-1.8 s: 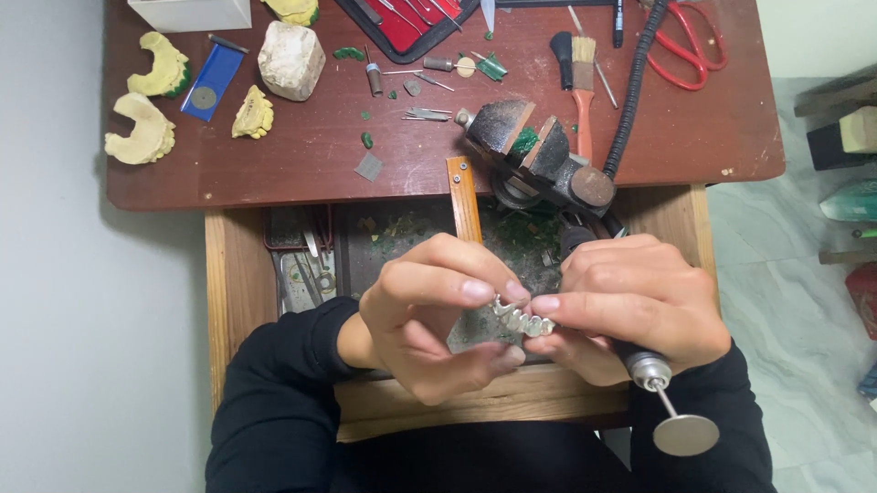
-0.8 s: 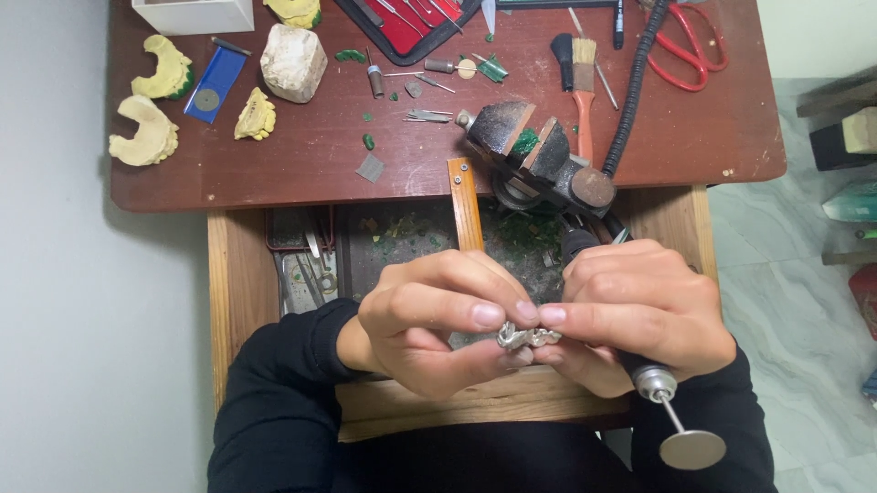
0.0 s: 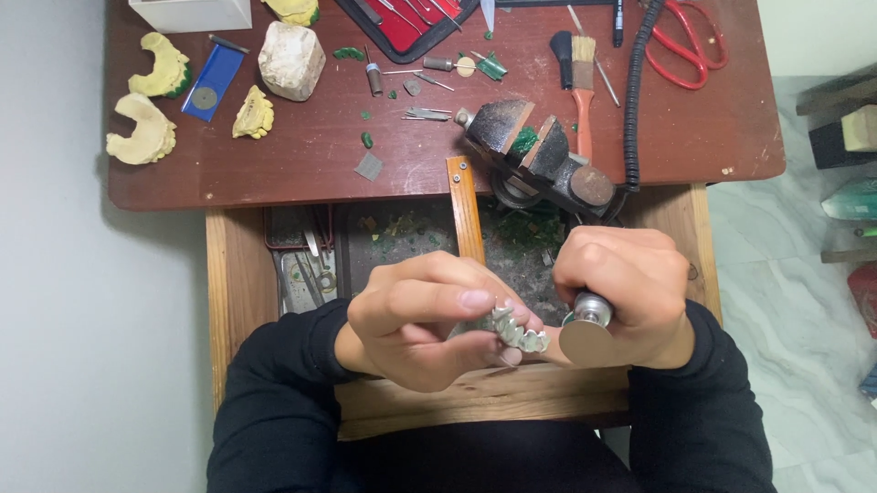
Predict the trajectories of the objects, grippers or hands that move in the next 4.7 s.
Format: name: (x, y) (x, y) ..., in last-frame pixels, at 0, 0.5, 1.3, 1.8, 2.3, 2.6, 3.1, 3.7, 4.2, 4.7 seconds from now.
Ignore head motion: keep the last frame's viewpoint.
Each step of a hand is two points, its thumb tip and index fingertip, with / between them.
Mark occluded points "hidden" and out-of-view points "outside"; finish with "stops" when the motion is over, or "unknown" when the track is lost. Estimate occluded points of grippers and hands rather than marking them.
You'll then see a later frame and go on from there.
silver dental grill: (517, 334) (513, 322) (511, 322) (509, 320) (510, 319) (508, 319) (509, 322) (503, 322) (514, 333) (512, 334)
rotary handpiece with grinding disc: (592, 307) (577, 305) (569, 306) (571, 304) (575, 298) (565, 300) (566, 299) (573, 302) (568, 309) (570, 309)
left hand: (508, 343)/(480, 299) (511, 335)/(491, 291) (506, 333)/(496, 298) (506, 335)/(492, 295) (510, 329)/(482, 283) (506, 330)/(485, 286) (507, 333)/(484, 292) (510, 339)/(467, 297) (515, 342)/(485, 318) (506, 346)/(483, 317)
right hand: (530, 328)/(574, 301) (523, 306)/(563, 296) (516, 294)/(561, 296) (520, 305)/(566, 293) (507, 300)/(561, 296) (515, 294)/(553, 295) (513, 299)/(560, 294) (504, 296)/(558, 292) (518, 309)/(556, 302) (514, 309)/(557, 302)

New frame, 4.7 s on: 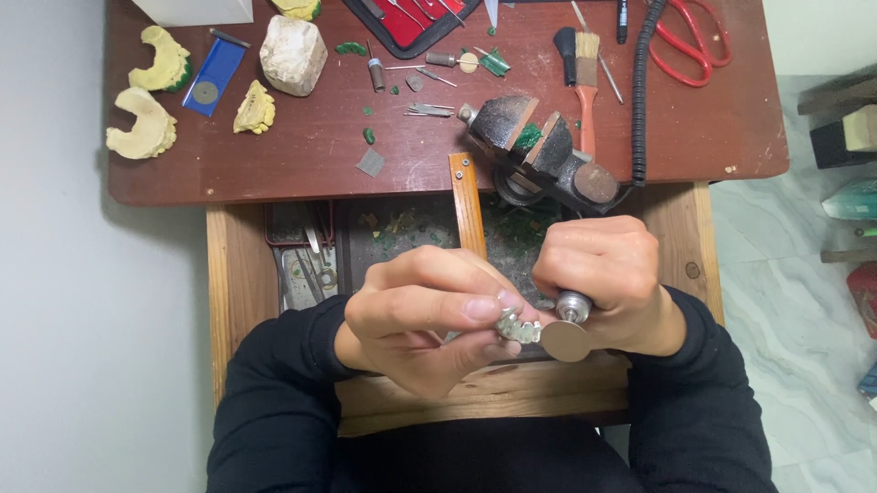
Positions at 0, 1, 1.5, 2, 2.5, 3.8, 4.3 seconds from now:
silver dental grill: (518, 330) (519, 313) (520, 313) (523, 320) (524, 327) (528, 353) (527, 344)
rotary handpiece with grinding disc: (574, 305) (574, 288) (570, 294) (577, 296) stops
left hand: (511, 342)/(489, 313) (522, 336)/(491, 285) (521, 335)/(490, 281) (519, 330)/(490, 297) (521, 344)/(489, 331) (494, 360)/(516, 371) (508, 353)/(509, 362)
right hand: (519, 305)/(561, 298) (539, 307)/(560, 283) (514, 300)/(562, 292) (526, 289)/(563, 290) (546, 308)/(565, 284) (542, 311)/(565, 290) (533, 302)/(566, 287)

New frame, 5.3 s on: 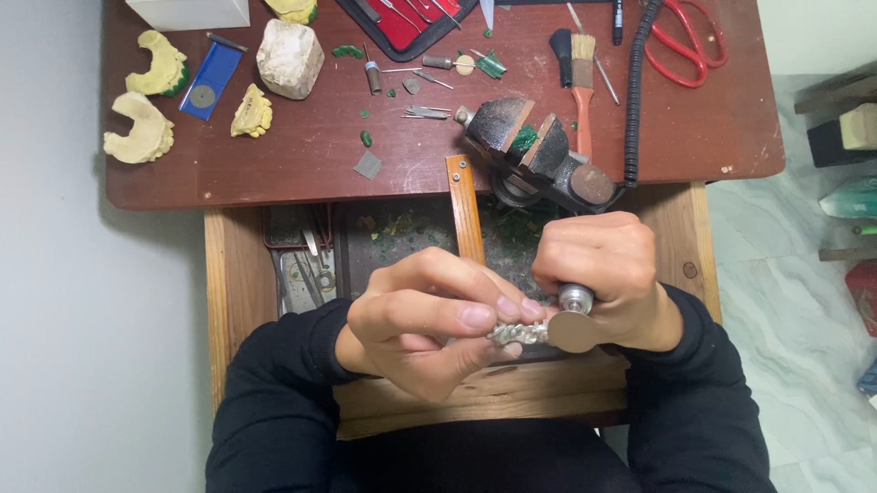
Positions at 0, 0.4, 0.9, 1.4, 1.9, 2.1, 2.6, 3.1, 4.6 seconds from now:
silver dental grill: (518, 333) (522, 335) (516, 344) (518, 346) (518, 339) (518, 343) (520, 347) (519, 341) (529, 307)
left hand: (516, 346)/(481, 322) (515, 350)/(484, 354) (495, 354)/(484, 375) (497, 357)/(485, 376) (491, 354)/(484, 369) (483, 373)/(486, 376) (492, 361)/(486, 380) (507, 352)/(476, 359) (517, 322)/(532, 256)
right hand: (534, 308)/(561, 292) (535, 297)/(562, 295) (533, 302)/(566, 297) (532, 314)/(560, 303) (525, 311)/(557, 301) (533, 312)/(561, 299) (535, 317)/(562, 302) (527, 309)/(565, 301) (523, 332)/(555, 296)

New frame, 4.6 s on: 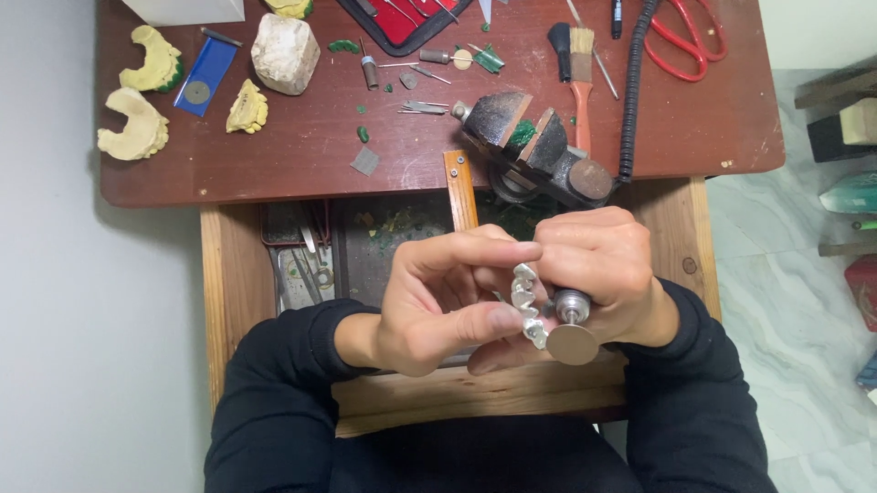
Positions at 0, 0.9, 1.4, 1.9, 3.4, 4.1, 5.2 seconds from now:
silver dental grill: (526, 304) (521, 298) (518, 293) (507, 294) (520, 299) (528, 302) (514, 320)
left hand: (514, 319)/(529, 252) (507, 314)/(521, 247) (505, 306)/(510, 241) (501, 311)/(490, 248) (504, 309)/(521, 246) (512, 313)/(533, 249) (511, 331)/(480, 288)
right hand: (519, 329)/(552, 293) (536, 321)/(561, 284) (536, 319)/(561, 282) (544, 318)/(561, 284) (550, 325)/(563, 283) (517, 321)/(551, 289) (510, 287)/(552, 288)

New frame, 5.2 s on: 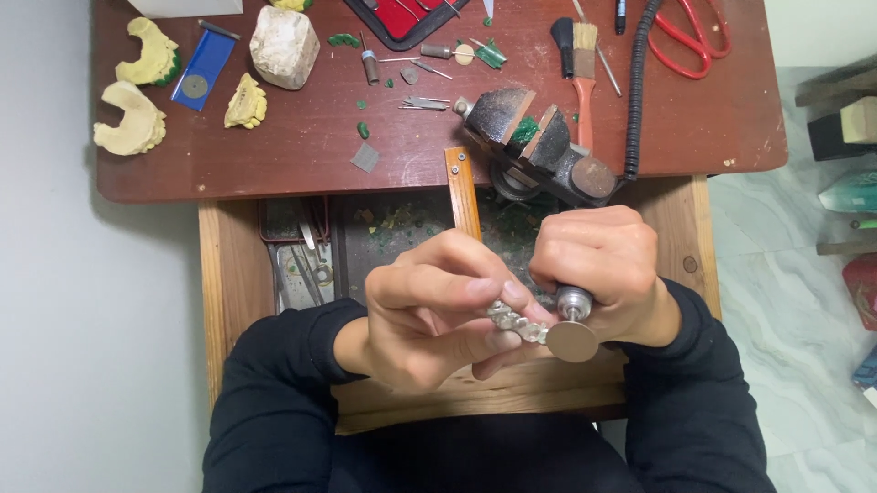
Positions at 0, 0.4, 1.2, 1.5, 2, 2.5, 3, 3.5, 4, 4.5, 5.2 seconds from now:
silver dental grill: (518, 323) (515, 327) (519, 343) stops
left hand: (514, 333)/(484, 291) (515, 340)/(482, 299) (523, 369)/(483, 345) (491, 361)/(489, 369) (496, 358)/(485, 370) (527, 370)/(488, 341) (523, 365)/(491, 339) (523, 367)/(493, 334) (523, 359)/(493, 336) (519, 364)/(492, 335) (519, 360)/(487, 324)
right hand: (513, 288)/(555, 289) (525, 317)/(559, 291) (513, 334)/(553, 300) (534, 329)/(555, 299) (526, 325)/(560, 294) (535, 320)/(559, 296) (532, 317)/(558, 294) (530, 314)/(560, 296) (527, 303)/(559, 294) (530, 314)/(560, 296) (526, 316)/(567, 298)

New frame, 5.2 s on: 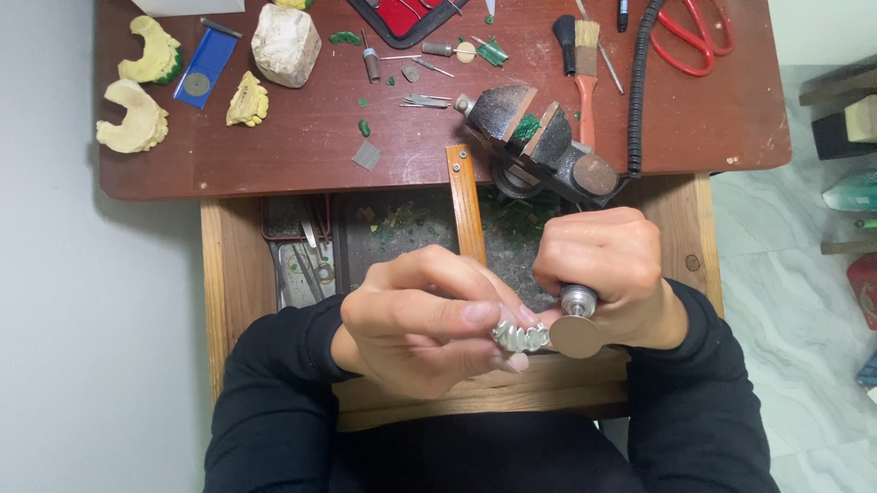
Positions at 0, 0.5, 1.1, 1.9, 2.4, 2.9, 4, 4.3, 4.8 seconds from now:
left hand: (520, 356)/(488, 319) (521, 357)/(490, 334) (521, 358)/(488, 326) (515, 356)/(480, 322) (525, 363)/(480, 328) (523, 358)/(480, 324) (519, 352)/(488, 298) (519, 349)/(488, 290) (517, 350)/(493, 287)
right hand: (527, 312)/(568, 295) (537, 320)/(559, 295) (536, 319)/(562, 292) (535, 327)/(567, 296) (537, 320)/(565, 296) (528, 321)/(567, 293) stops

